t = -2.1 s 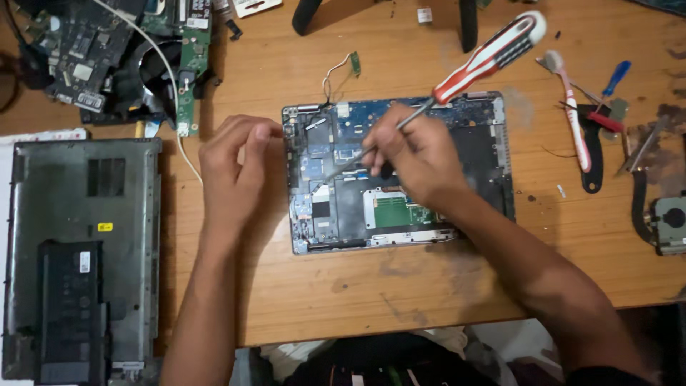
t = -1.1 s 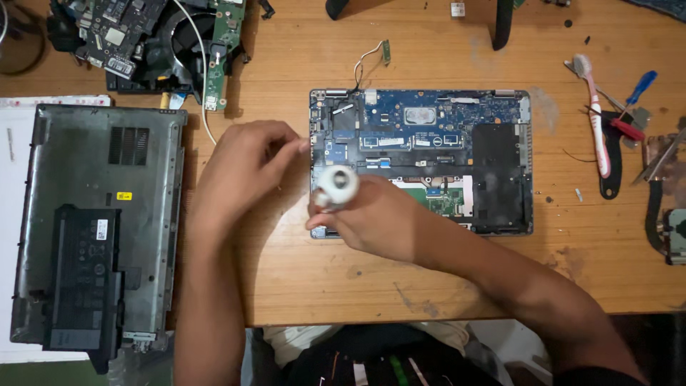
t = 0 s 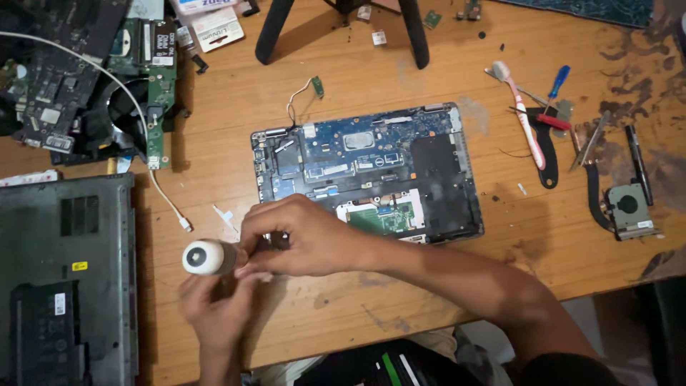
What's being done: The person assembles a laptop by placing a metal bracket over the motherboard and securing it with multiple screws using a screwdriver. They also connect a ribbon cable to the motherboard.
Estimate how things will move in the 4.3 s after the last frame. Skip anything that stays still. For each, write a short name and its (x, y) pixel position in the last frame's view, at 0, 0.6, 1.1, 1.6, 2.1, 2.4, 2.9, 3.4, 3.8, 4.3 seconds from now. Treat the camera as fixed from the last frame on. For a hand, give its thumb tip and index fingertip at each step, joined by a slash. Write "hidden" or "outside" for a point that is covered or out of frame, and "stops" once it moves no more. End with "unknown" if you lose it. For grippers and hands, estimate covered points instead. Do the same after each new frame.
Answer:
American-flag handled screwdriver: (218, 257) (217, 258) (225, 265) (208, 285) (312, 255) (643, 106) (657, 102) (666, 103) (674, 101) (580, 126)
left hand: (247, 270)/(242, 261) (245, 271)/(244, 265) (249, 270)/(249, 266) (246, 277)/(246, 280) (244, 272)/(243, 253) (272, 240)/(274, 231) (487, 206)/(495, 197) (506, 201)/(506, 200) (531, 175)/(527, 173) (337, 155)/(335, 150)
right hand: (247, 274)/(248, 254) (240, 278)/(238, 249) (259, 276)/(237, 265) (248, 276)/(223, 269) (309, 261)/(298, 246) (586, 106)/(582, 113) (634, 83)/(633, 91) (647, 81)/(652, 84) (654, 79)/(653, 76) (537, 116)/(521, 111)

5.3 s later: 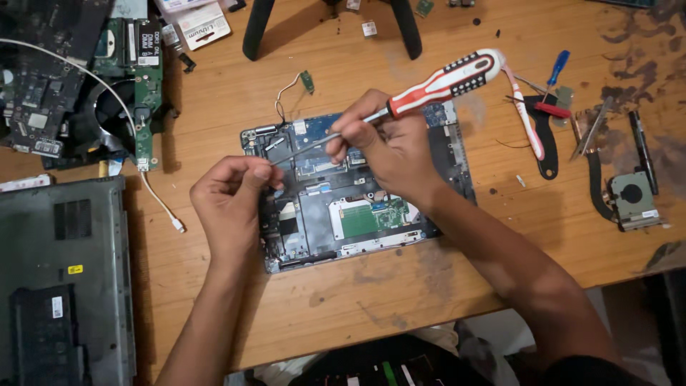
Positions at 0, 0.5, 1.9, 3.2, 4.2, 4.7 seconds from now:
American-flag handled screwdriver: (405, 103) (339, 106) (295, 144) (656, 92) (675, 114) (579, 150)
left hand: (266, 164)/(269, 166) (203, 142)/(228, 135) (293, 183)/(297, 175) (264, 171)/(255, 158) (522, 215)/(525, 209) (367, 166)/(372, 169)
right hand: (353, 127)/(345, 129) (306, 143)/(315, 151) (287, 184)/(276, 173) (577, 70)/(564, 69) (656, 76)/(659, 64) (517, 137)/(498, 136)

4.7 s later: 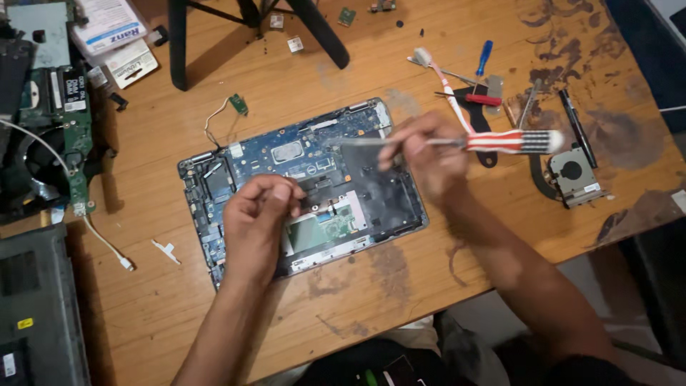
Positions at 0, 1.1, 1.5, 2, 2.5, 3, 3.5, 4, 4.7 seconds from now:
American-flag handled screwdriver: (472, 142) (324, 142) (325, 115) (271, 164) (259, 185) (264, 190) (249, 195) (236, 204) (551, 69)
left hand: (287, 187)/(295, 189) (186, 192)/(193, 189) (181, 194)/(206, 185) (185, 186)/(198, 182) (260, 226)/(255, 213) (260, 227)/(258, 211) (247, 223)/(254, 214) (246, 227)/(255, 219) (342, 218)/(354, 204)
right hand: (415, 138)/(402, 140) (258, 170)/(246, 169) (269, 157)/(267, 169) (248, 212)/(266, 213) (249, 233)/(262, 215) (250, 226)/(252, 208) (255, 219)/(242, 204) (238, 231)/(238, 213) (516, 59)/(507, 61)

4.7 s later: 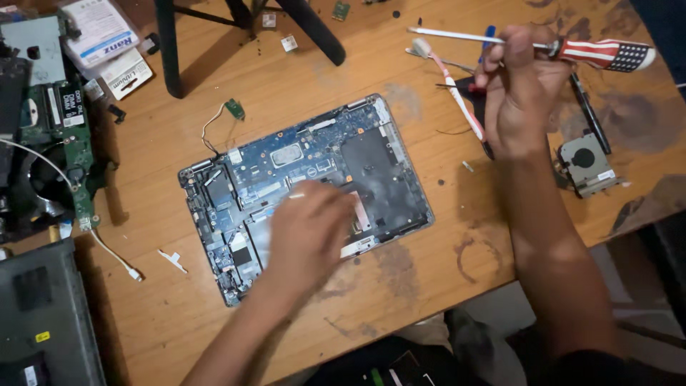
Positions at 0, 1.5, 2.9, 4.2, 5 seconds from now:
American-flag handled screwdriver: (557, 49) (351, 129) (335, 137) (188, 98) (176, 100)
left hand: (344, 215)/(355, 200) (219, 185)/(225, 186) (216, 192)/(223, 193) (167, 179)/(172, 166) (195, 160)/(182, 148)
right hand: (519, 40)/(510, 43) (310, 145)/(297, 144) (294, 164)/(285, 162) (181, 139)/(192, 138) (169, 148)/(209, 136)

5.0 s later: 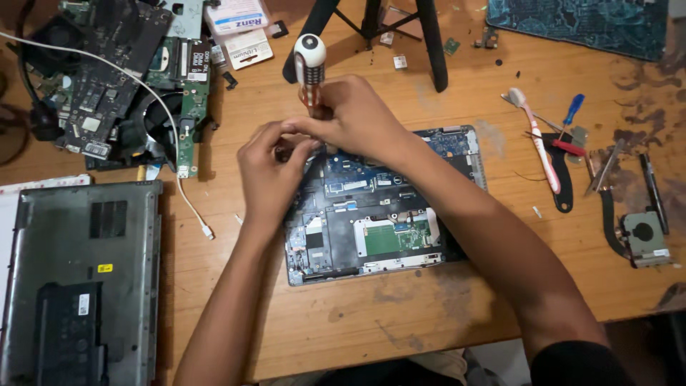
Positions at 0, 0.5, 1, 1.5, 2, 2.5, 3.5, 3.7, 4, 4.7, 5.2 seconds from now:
American-flag handled screwdriver: (312, 84) (293, 79) (294, 83) (292, 84) (293, 89) (321, 78) (663, 147) (675, 147) (674, 145) (532, 161) (394, 132)
left hand: (306, 141)/(299, 127) (301, 135)/(305, 121) (300, 135)/(307, 128) (310, 128)/(309, 123) (304, 136)/(309, 122) (317, 129)/(322, 121) (525, 218)/(523, 214) (522, 223)/(522, 221) (525, 220)/(528, 210) (276, 159)/(273, 158) (258, 169)/(254, 167)
right hand: (292, 124)/(324, 122) (298, 121)/(298, 109) (296, 129)/(309, 113) (293, 124)/(314, 112) (308, 123)/(309, 114) (316, 121)/(321, 103) (644, 119)/(648, 116) (655, 118)/(658, 114) (653, 116)/(656, 113) (489, 144)/(491, 124) (351, 143)/(329, 144)

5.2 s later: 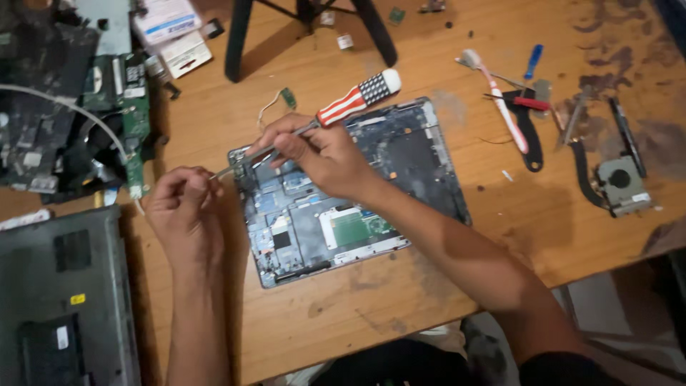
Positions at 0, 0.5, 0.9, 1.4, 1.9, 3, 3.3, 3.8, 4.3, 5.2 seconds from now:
American-flag handled screwdriver: (327, 118) (297, 99) (266, 74) (242, 95) (227, 118) (166, 134) (196, 136) (198, 132) (195, 133) (209, 123)
left hand: (200, 177)/(196, 176) (203, 180)/(205, 184) (222, 179)/(228, 182) (168, 173)/(213, 171) (177, 174)/(215, 171) (231, 176)/(231, 169) (233, 180)/(233, 168) (230, 181)/(234, 167) (233, 181)/(236, 175) (239, 181)/(245, 172)
right hand: (280, 138)/(262, 141) (252, 135)/(243, 142) (235, 119)/(239, 136) (229, 150)/(238, 149) (224, 172)/(236, 162) (218, 173)/(203, 153) (218, 172)/(215, 161) (211, 170)/(194, 146) (201, 166)/(211, 146) (214, 170)/(192, 140)

